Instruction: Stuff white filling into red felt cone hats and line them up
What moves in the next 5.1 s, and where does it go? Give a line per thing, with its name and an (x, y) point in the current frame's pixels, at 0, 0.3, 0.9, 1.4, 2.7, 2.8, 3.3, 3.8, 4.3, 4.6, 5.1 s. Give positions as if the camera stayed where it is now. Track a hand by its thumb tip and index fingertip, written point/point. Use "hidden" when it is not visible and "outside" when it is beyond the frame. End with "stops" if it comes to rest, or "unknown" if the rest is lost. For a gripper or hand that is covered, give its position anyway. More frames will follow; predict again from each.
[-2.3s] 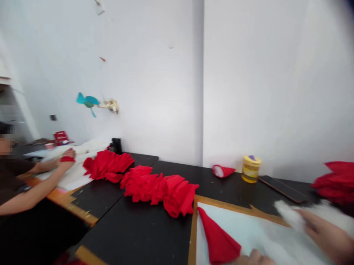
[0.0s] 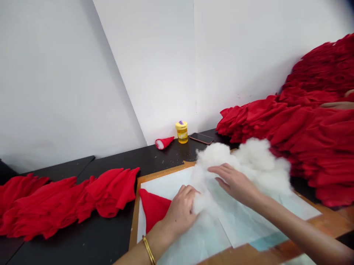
clump of white filling: (204, 202) (205, 207) (190, 207) (198, 210) (203, 210) (203, 210) (200, 206) (202, 210) (200, 197) (207, 209) (195, 204)
left hand: (203, 206)/(203, 200) (201, 209)/(203, 203) (174, 215)/(184, 187) (182, 219)/(193, 216) (175, 189)/(178, 183) (180, 197)/(182, 185) (170, 194)/(173, 194) (172, 197)/(175, 187) (171, 203)/(175, 203) (188, 207)/(194, 201) (182, 190)/(186, 187)
right hand: (218, 178)/(206, 173) (206, 176)/(205, 177) (205, 223)/(197, 195) (213, 216)/(201, 204) (202, 178)/(199, 176) (198, 185)/(194, 178) (205, 185)/(203, 188) (207, 187)/(201, 182) (205, 193)/(200, 193) (217, 183)/(213, 179) (225, 183)/(221, 180)

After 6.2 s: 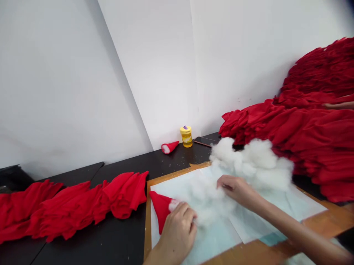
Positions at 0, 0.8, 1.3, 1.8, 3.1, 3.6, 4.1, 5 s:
clump of white filling: (207, 202) (214, 212) (214, 207) (205, 208) (203, 200) (204, 207) (202, 202) (204, 203)
left hand: (190, 223)/(198, 222) (201, 201)/(207, 201) (204, 204)/(199, 187) (195, 197)/(200, 189) (195, 225)/(198, 222) (179, 215)/(181, 212) (190, 212)/(193, 217) (190, 194)/(194, 186)
right hand: (223, 191)/(215, 192) (216, 198)/(210, 192) (219, 191)/(213, 186) (214, 196)/(209, 183) (206, 222)/(200, 221) (222, 209)/(212, 202) (211, 206)/(210, 214) (210, 187)/(201, 177)

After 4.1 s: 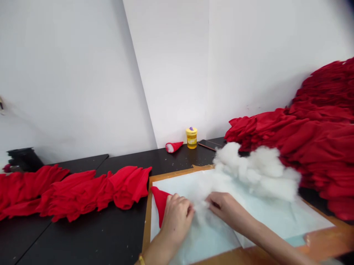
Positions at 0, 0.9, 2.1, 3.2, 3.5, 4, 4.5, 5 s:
clump of white filling: (202, 202) (205, 204) (213, 205) (213, 215) (209, 218) (207, 211) (206, 213) (207, 215)
left hand: (190, 210)/(193, 216) (191, 194)/(196, 185) (201, 199)/(206, 200) (221, 206)/(222, 199) (212, 199)/(215, 198) (214, 217)/(210, 189) (211, 213)/(209, 188) (197, 224)/(199, 221)
right hand: (211, 207)/(210, 215) (212, 189)/(204, 178) (229, 195)/(227, 199) (235, 201)/(229, 201) (257, 167)/(254, 166) (227, 208)/(219, 202) (250, 169)/(247, 159) (221, 216)/(214, 216)

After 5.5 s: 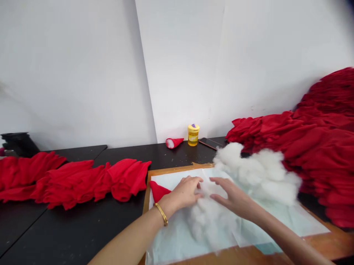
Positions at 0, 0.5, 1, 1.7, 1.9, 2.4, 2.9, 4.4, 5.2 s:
red felt cone hat: (159, 192) (159, 192) (159, 192) (159, 192) (159, 192) (159, 192) (159, 192) (159, 192) (168, 199)
clump of white filling: (209, 210) (204, 215) (207, 211) (208, 203) (200, 213) (206, 214) (204, 210) (199, 221) (212, 202)
left hand: (201, 195)/(204, 184) (187, 219)/(189, 194) (193, 228)/(195, 193) (197, 207)/(195, 197) (190, 220)/(196, 205) (190, 224)/(196, 198) (196, 227)/(198, 211) (191, 223)/(198, 207) (165, 203)/(168, 205)
right hand: (215, 194)/(212, 185) (214, 231)/(204, 187) (227, 216)/(206, 201) (210, 187)/(208, 181) (210, 214)/(199, 201) (220, 224)/(208, 197) (204, 223)/(202, 187) (208, 233)/(194, 209) (208, 204)/(203, 202)

